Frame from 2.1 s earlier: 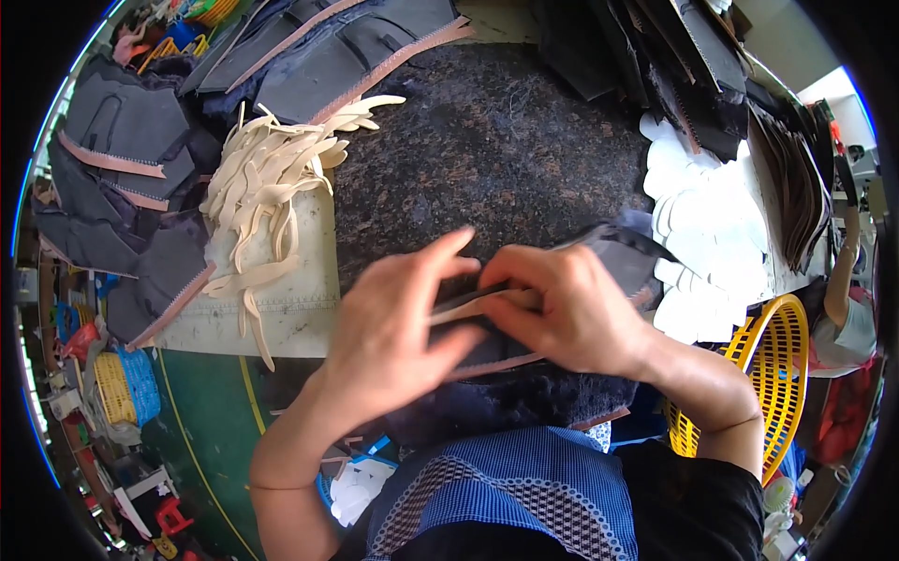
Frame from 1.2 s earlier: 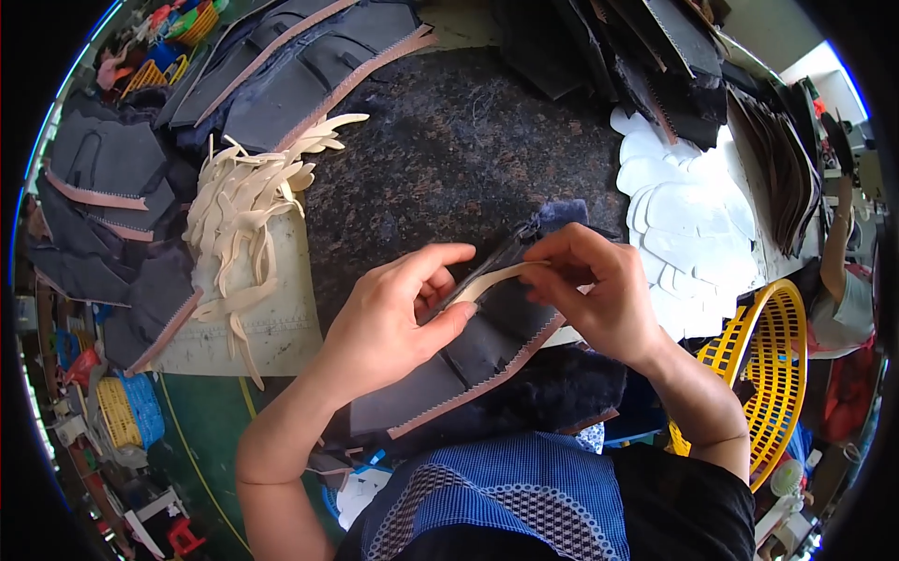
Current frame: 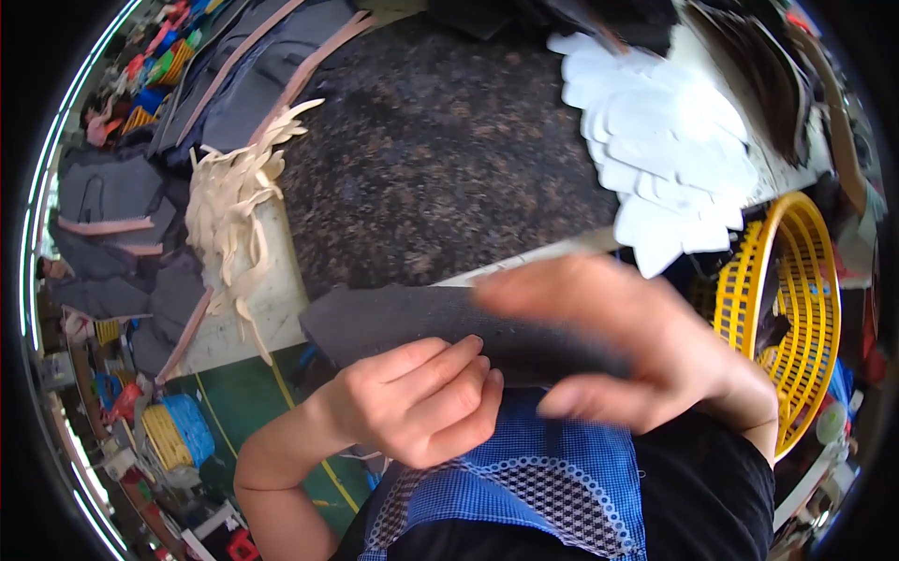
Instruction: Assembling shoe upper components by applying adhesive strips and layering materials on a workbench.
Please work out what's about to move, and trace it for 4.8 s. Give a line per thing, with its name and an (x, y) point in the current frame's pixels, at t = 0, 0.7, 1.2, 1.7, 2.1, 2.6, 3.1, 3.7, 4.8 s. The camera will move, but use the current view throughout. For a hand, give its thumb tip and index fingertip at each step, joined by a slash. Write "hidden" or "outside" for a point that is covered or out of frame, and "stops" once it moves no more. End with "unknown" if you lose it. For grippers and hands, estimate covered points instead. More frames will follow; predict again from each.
gray fur-lined shoe upper with pink trim: (471, 331) (521, 323) (432, 230) (434, 222) (434, 222) (434, 222) (434, 222) (432, 236) (428, 223)
white notched heel stiffener: hidden hidden hidden (659, 134) (655, 105) (488, 365) (422, 228) (420, 237) (433, 234)
left hand: (478, 383)/(489, 385) (614, 393)/(632, 378) (403, 199)/(412, 165) (630, 238)/(661, 192) (630, 242)/(659, 187) (442, 405)/(443, 377) (360, 245)/(362, 275) (430, 296)/(390, 213) (431, 281)/(421, 256)
right hand: (562, 409)/(514, 301) (641, 387)/(657, 373) (690, 283)/(688, 280) (694, 119)/(702, 122) (689, 82)/(698, 80) (572, 327)/(561, 311) (455, 170)/(474, 188) (462, 266)/(412, 207) (482, 280)/(457, 247)

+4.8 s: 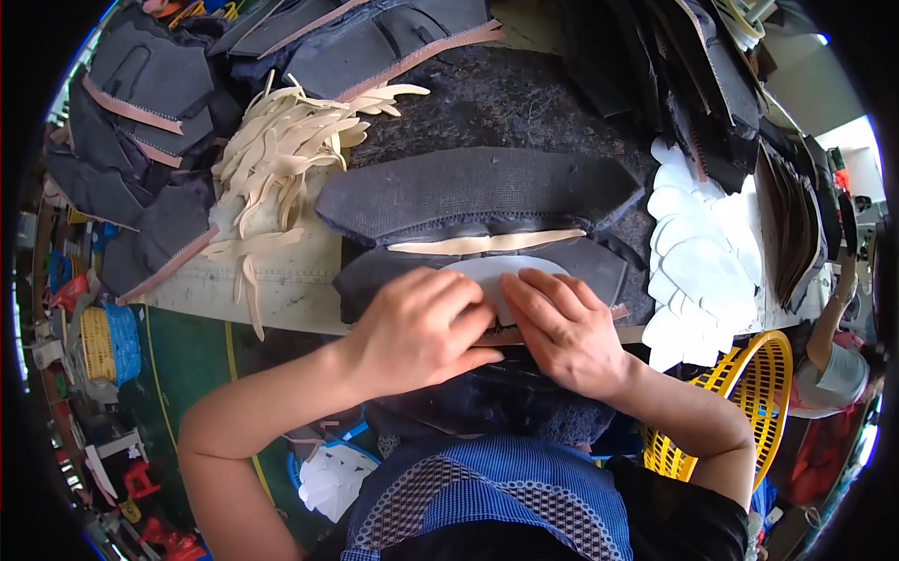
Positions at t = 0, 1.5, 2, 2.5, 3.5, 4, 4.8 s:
gray fur-lined shoe upper with pink trim: (485, 259) (458, 280) (468, 304) (488, 389) stops
white notched heel stiffener: (499, 278) (489, 301) hidden hidden hidden hidden hidden
gray fur-lined shoe upper with pink trim: hidden hidden hidden outside (538, 210) (510, 259) (510, 259)
beige foam strip: hidden hidden hidden hidden hidden (243, 271) (216, 207)
beige foam strip: hidden hidden hidden hidden hidden (254, 284) (224, 212)
left hand: (486, 323)/(487, 297) (394, 251)/(392, 216) (325, 269)/(385, 268) outside (443, 144)/(426, 96) (255, 284)/(243, 279) (232, 226)/(218, 216)
right hand: (523, 334)/(515, 298) (536, 280)/(514, 248) (548, 341)/(517, 279) (540, 434)/(530, 399) (528, 407)/(515, 379) (260, 246)/(239, 227) (218, 229)/(226, 216)

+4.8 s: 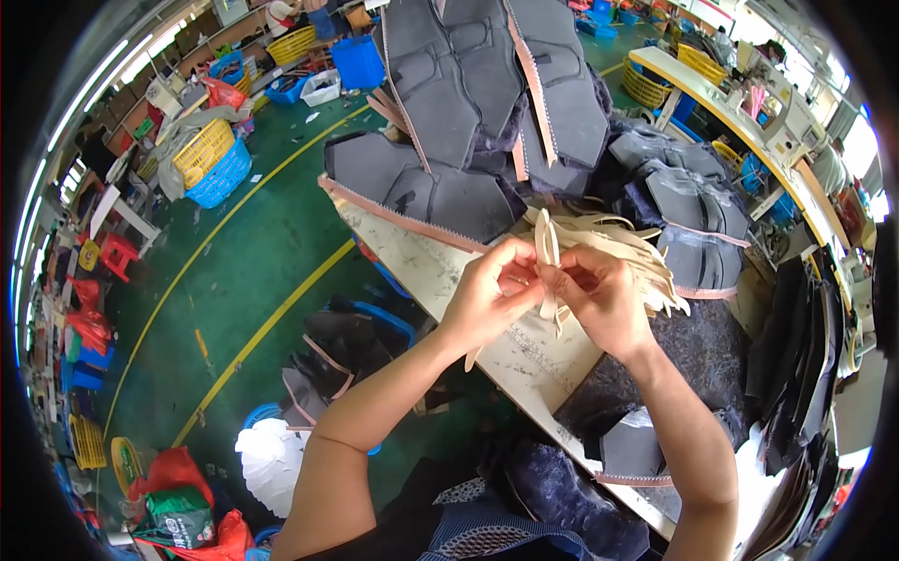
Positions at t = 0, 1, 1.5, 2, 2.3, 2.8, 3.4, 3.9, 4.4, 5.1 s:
gray fur-lined shoe upper with pink trim: (657, 446) (657, 446) (668, 438) (645, 468) (643, 467) (646, 474) (627, 478) (633, 477) (640, 436) (640, 436)
beige foam strip: (549, 259) (715, 288) (735, 469) (669, 453) (665, 436) (655, 449) (652, 448) (661, 453) (664, 412) (664, 412)
beige foam strip: (541, 264) (478, 261) (510, 265) stops
white notched heel stiffener: hidden hidden hidden hidden hidden hidden hidden hidden (721, 507) (743, 523)
left hand: (544, 284)/(540, 264) (471, 240)/(460, 212) (625, 421)/(638, 400) (643, 453)/(658, 420) (647, 449)/(655, 427) (633, 456)/(674, 422) (644, 459)/(662, 434) (646, 454)/(666, 441) (688, 491)/(716, 483) (696, 530)/(711, 504)
right hand: (544, 279)/(549, 274) (758, 273)/(738, 275) (726, 476)/(731, 460) (676, 461)/(673, 456) (668, 448)/(675, 445) (651, 456)/(662, 441) (658, 455)/(669, 441) (678, 459)/(689, 446) (707, 510)/(725, 505) (761, 550)/(760, 537)

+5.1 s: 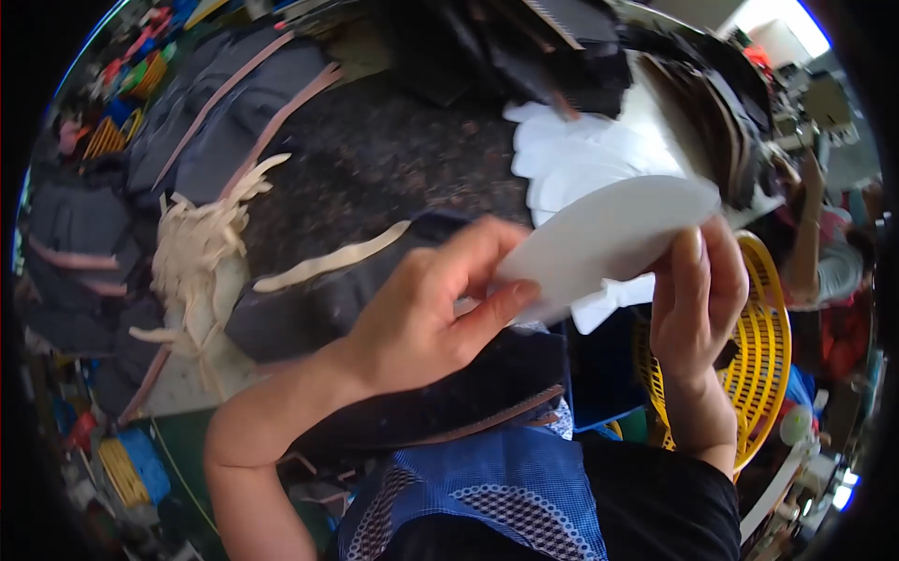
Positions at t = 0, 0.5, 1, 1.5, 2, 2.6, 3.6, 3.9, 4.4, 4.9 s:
gray fur-lined shoe upper with pink trim: (351, 302) (351, 302) (351, 302) (356, 293) (369, 306) (382, 300) (384, 316) (362, 304) (391, 330) (438, 402)
white notched heel stiffener: (604, 236) (344, 292) (366, 303) (368, 305) (370, 307) (389, 332) (389, 330) (390, 329) hidden hidden
left hand: (534, 315)/(525, 260) (295, 287)/(294, 312) (320, 323)/(288, 321) (343, 295)/(326, 273) (367, 348)/(366, 339) (378, 224)/(352, 187) (379, 361)/(381, 328) (298, 312)/(298, 284) (270, 334)/(313, 318) (191, 106)/(177, 102)
right hand: (704, 232)/(678, 214) (402, 244)/(411, 279) (425, 265)/(450, 255) (383, 286)/(364, 262) (406, 333)/(393, 302) (427, 356)/(412, 323) (431, 345)/(385, 278) (421, 296)/(408, 284) (481, 336)/(430, 296) (507, 423)/(479, 396)

